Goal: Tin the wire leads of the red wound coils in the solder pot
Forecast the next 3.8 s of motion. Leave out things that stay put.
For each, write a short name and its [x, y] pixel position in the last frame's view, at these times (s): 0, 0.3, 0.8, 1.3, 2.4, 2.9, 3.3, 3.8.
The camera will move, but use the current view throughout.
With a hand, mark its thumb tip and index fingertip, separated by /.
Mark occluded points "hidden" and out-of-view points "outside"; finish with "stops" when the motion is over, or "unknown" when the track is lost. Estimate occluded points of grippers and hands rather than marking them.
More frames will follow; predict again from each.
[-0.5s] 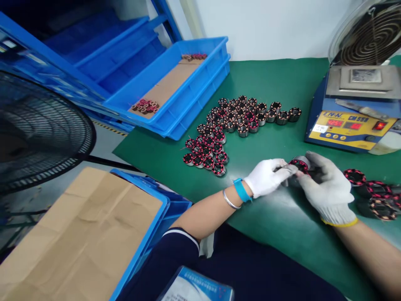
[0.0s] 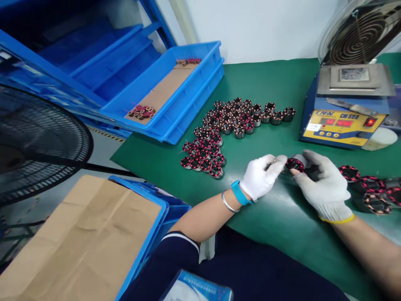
red wound coil: [295, 165] [337, 137] [391, 43] [390, 42] [341, 84] [373, 62] [390, 47] outside
left hand: [284, 158]/[278, 169] [278, 153]/[274, 165] [294, 169]/[287, 172] [294, 171]/[289, 172] [288, 164]/[274, 138] [288, 166]/[278, 142] stops
right hand: [291, 169]/[303, 152] [321, 150]/[340, 129] [366, 61]/[400, 39] [365, 61]/[398, 35] [344, 76]/[358, 62] [358, 58]/[388, 51] [367, 50]/[389, 48] outside/[399, 52]

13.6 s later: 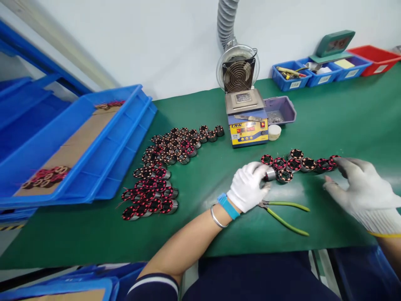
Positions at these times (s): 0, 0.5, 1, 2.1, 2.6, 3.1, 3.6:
pair of red wound coils: [326, 165] [327, 164] [321, 163] hidden outside hidden hidden
left hand: [267, 183]/[266, 169] [263, 183]/[257, 180] [269, 186]/[265, 183] [265, 182]/[260, 179] [262, 181]/[256, 176] [258, 170]/[257, 170] [262, 175]/[261, 176]
right hand: [325, 175]/[336, 159] [318, 175]/[327, 163] [311, 165]/[320, 158] unknown

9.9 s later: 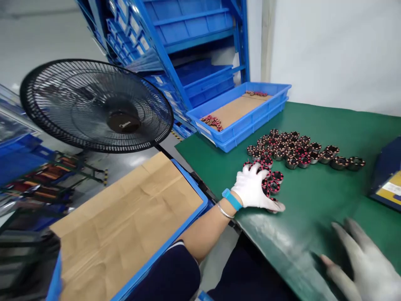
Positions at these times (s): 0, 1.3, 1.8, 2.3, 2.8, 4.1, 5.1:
cluster of red wound coils: [268, 179] [297, 202] stops
left hand: [284, 212]/[269, 172] [273, 160]/[272, 153] [281, 139]/[273, 137] [294, 149]/[282, 154] [266, 138]/[267, 143] [298, 144]/[289, 146] [390, 277]/[392, 233]

